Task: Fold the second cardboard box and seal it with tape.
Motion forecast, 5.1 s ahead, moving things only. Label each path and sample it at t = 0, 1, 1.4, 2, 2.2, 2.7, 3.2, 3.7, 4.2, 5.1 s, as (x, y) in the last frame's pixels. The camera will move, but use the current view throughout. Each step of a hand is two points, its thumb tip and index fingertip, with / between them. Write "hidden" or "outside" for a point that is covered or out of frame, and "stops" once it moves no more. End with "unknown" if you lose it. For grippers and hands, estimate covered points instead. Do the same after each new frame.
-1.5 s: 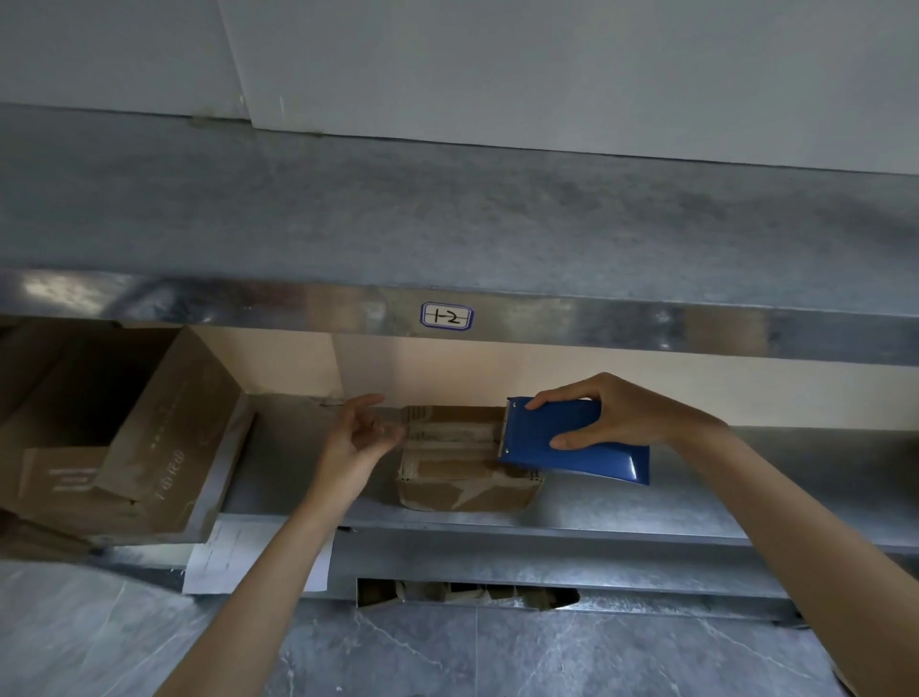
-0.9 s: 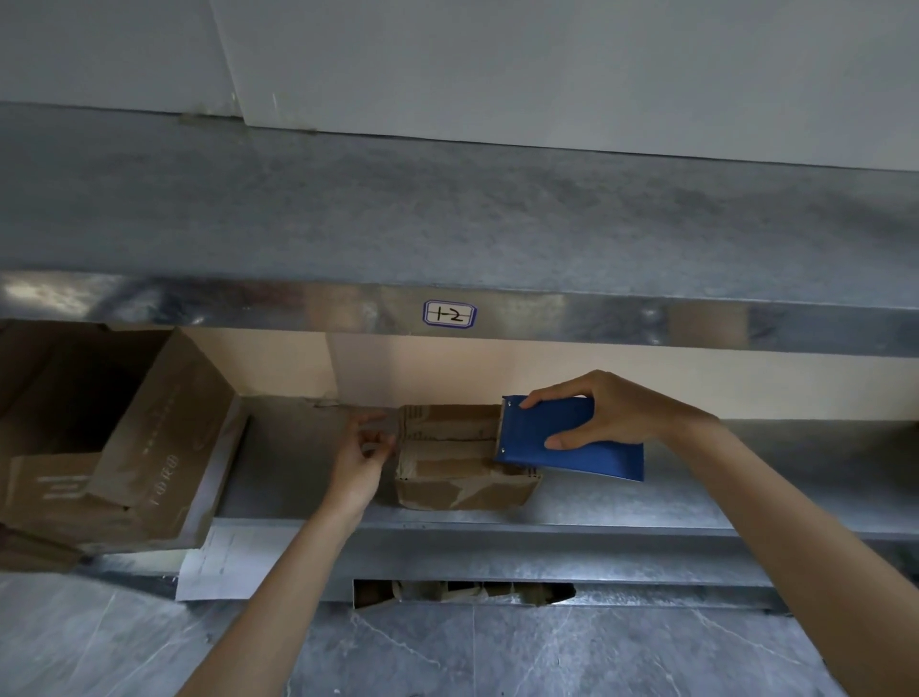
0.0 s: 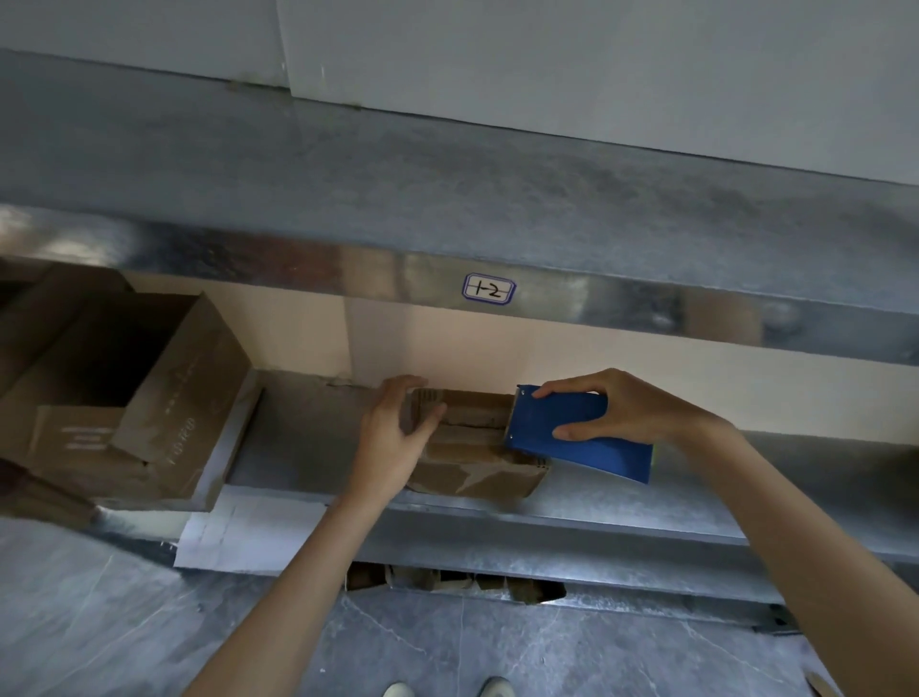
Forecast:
small brown cardboard box: (471, 443) (491, 444) (498, 444) (502, 444) (504, 442) (499, 443) (496, 444) (457, 453) (454, 452) (450, 450)
blue tape dispenser: (579, 433) (600, 427) (648, 428) (686, 435) (669, 443) (610, 445) (588, 451) (565, 448) stops
left hand: (442, 406)/(427, 384) (497, 468)/(459, 391) (493, 466)/(460, 390) (497, 466)/(463, 390) (502, 463)/(461, 390) (500, 460)/(458, 389) (500, 464)/(456, 389) (461, 470)/(423, 392) (450, 465)/(424, 393) (444, 460)/(436, 396)
right hand: (552, 430)/(533, 394) (578, 423)/(547, 391) (622, 425)/(589, 397) (657, 430)/(628, 403) (637, 442)/(612, 416) (574, 443)/(547, 413) (561, 446)/(551, 405) (545, 461)/(536, 406) (563, 430)/(565, 381) (459, 449)/(443, 413)

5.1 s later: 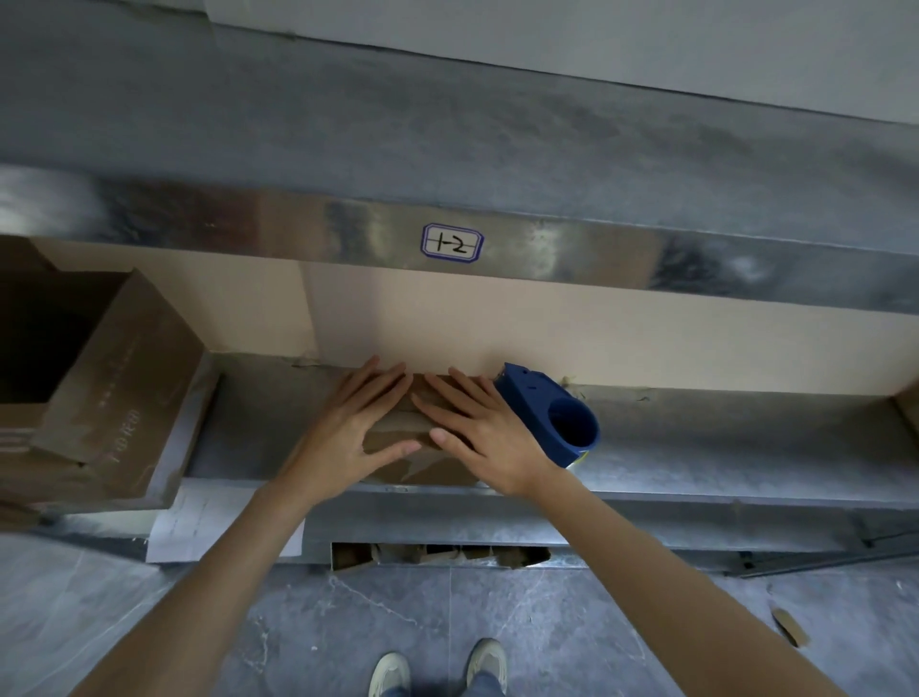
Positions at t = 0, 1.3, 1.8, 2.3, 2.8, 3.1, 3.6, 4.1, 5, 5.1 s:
small brown cardboard box: (425, 428) (422, 427) (421, 427) (419, 427) (421, 427) (419, 425) (420, 426) (420, 426) (401, 414) (401, 413)
left hand: (419, 439)/(408, 372) (423, 456)/(388, 363) (423, 450)/(398, 365) (412, 449)/(401, 381) (423, 446)/(387, 374) (426, 449)/(387, 373) (426, 447)/(391, 374) (398, 408)/(372, 366) (384, 425)/(338, 371) (373, 419)/(332, 371)
right hand: (435, 427)/(416, 389) (434, 424)/(447, 368) (434, 427)/(424, 378) (437, 426)/(414, 396) (440, 414)/(447, 374) (443, 405)/(452, 363) (434, 415)/(449, 365) (439, 409)/(460, 357) (457, 402)/(448, 380) (457, 411)/(450, 386)

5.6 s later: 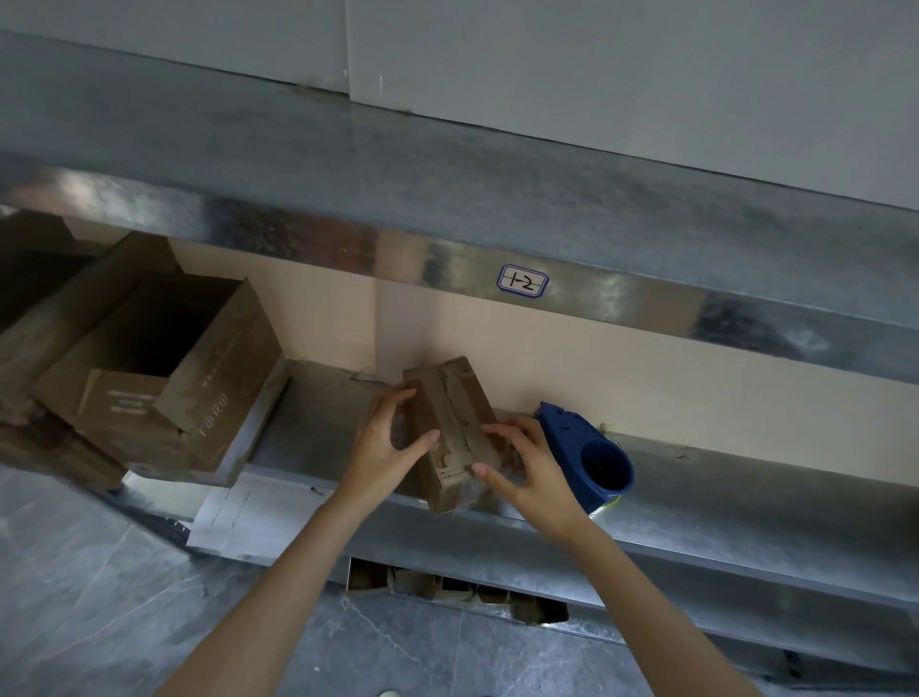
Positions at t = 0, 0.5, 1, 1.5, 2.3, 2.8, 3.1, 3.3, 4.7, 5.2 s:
blue tape dispenser: (584, 456) (575, 460) (578, 455) (579, 456) (578, 458) (591, 457) (580, 438) (561, 446) (531, 479) (576, 507)
left hand: (437, 433)/(418, 391) (433, 429)/(408, 381) (494, 477)/(452, 415) (489, 487)/(449, 421) (487, 497)/(450, 410) (467, 482)/(430, 406) (473, 459)/(448, 399) (455, 431)/(447, 393) (427, 433)/(439, 431) (417, 478)/(422, 480)
right hand: (477, 462)/(482, 427) (556, 451)/(560, 425) (556, 475)/(565, 421) (561, 474)/(568, 417) (558, 469)/(570, 405) (578, 459)/(575, 399) (571, 436)/(563, 388) (549, 446)/(535, 400) (517, 497)/(491, 434) (559, 518)/(529, 460)

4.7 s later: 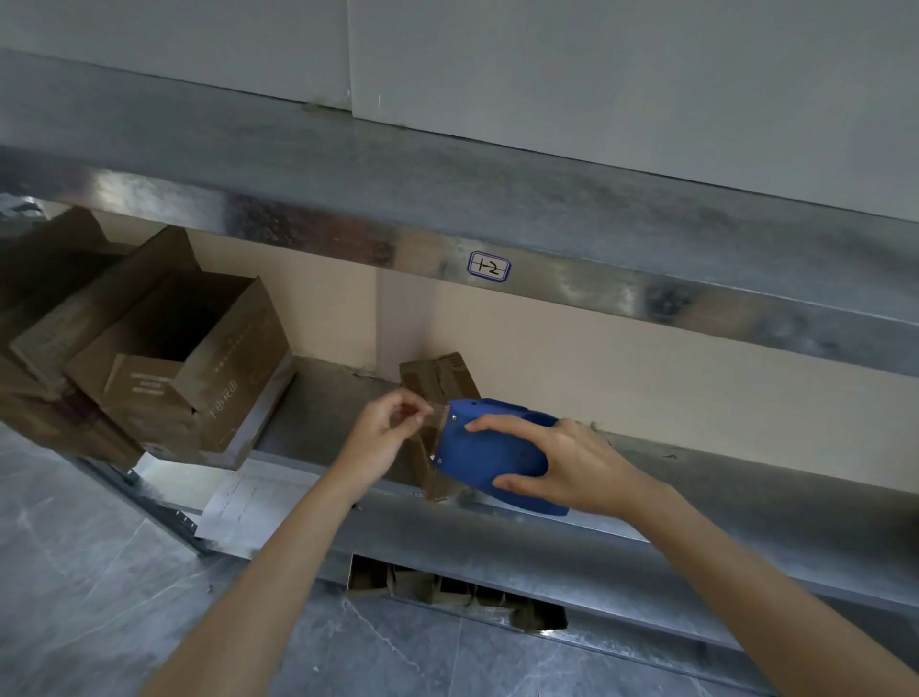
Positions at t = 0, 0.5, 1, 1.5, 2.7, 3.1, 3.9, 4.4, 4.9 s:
blue tape dispenser: (505, 454) (548, 483) (544, 491) (539, 490) (538, 486) (538, 486) (526, 488) (506, 483) (508, 490)
left hand: (418, 420)/(428, 417) (407, 461)/(412, 463) (416, 466)/(413, 463) (421, 464)/(433, 435) (426, 453)/(431, 444) (428, 467)/(433, 441) (433, 484)/(427, 440) (427, 475)/(422, 431) (422, 472)/(424, 424)
right hand: (496, 475)/(472, 414) (535, 496)/(508, 441) (530, 504)/(501, 452) (525, 500)/(498, 449) (526, 498)/(500, 446) (524, 496)/(500, 444) (518, 507)/(478, 451) (495, 501)/(462, 438) (487, 508)/(458, 442)

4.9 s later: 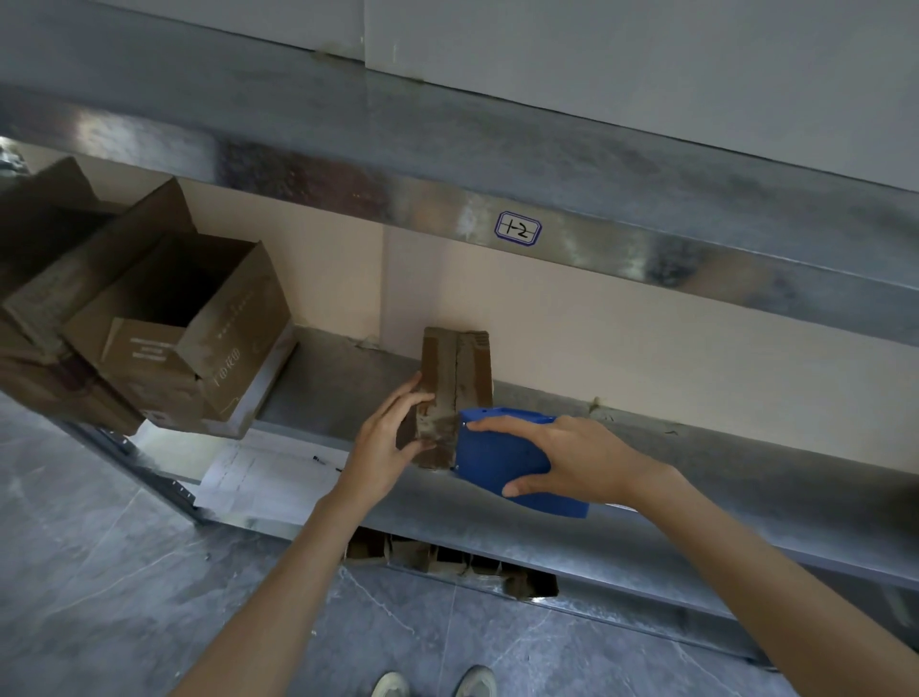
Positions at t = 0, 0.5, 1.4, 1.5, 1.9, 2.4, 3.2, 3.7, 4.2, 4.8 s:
blue tape dispenser: (521, 460) (544, 455) (596, 454) (590, 455) (560, 450) (555, 436) (549, 424) (564, 419) stops
left hand: (429, 444)/(432, 395) (430, 447)/(432, 401) (436, 446)/(438, 399) (437, 445)/(438, 398) (438, 447)/(438, 397) (442, 445)/(439, 397) (444, 447)/(441, 395) (453, 448)/(447, 396) (451, 444)/(440, 398) (448, 427)/(440, 392)
right hand: (498, 478)/(470, 413) (531, 466)/(496, 415) (582, 461)/(555, 404) (574, 459)/(548, 402) (532, 456)/(513, 400) (537, 436)/(543, 384) (536, 428)/(549, 371) (481, 446)/(485, 390) (475, 441)/(484, 401) (465, 423)/(483, 402)

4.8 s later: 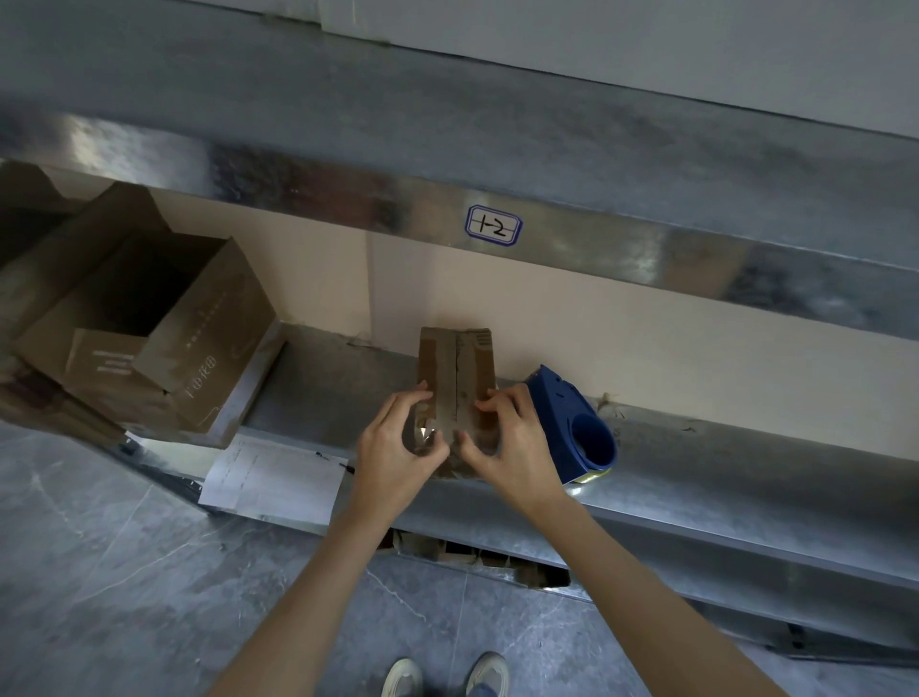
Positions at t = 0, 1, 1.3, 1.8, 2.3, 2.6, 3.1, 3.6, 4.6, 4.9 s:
small brown cardboard box: (455, 400) (456, 402) (456, 404) (455, 401) (455, 400) (455, 402) (447, 402) (423, 404) (423, 405) (430, 401)
left hand: (440, 436)/(431, 399) (422, 428)/(429, 394) (415, 433)/(431, 396) (421, 427)/(427, 397) (437, 431)/(430, 396) (451, 452)/(431, 398) (435, 451)/(409, 390) (434, 458)/(384, 402) (399, 398)/(367, 370) (428, 409)/(386, 364)
right hand: (458, 432)/(479, 408) (489, 425)/(478, 405) (507, 437)/(479, 404) (497, 423)/(482, 404) (474, 433)/(477, 406) (465, 451)/(477, 406) (465, 471)/(469, 407) (418, 472)/(420, 420) (458, 456)/(462, 420) (469, 447)/(460, 414)

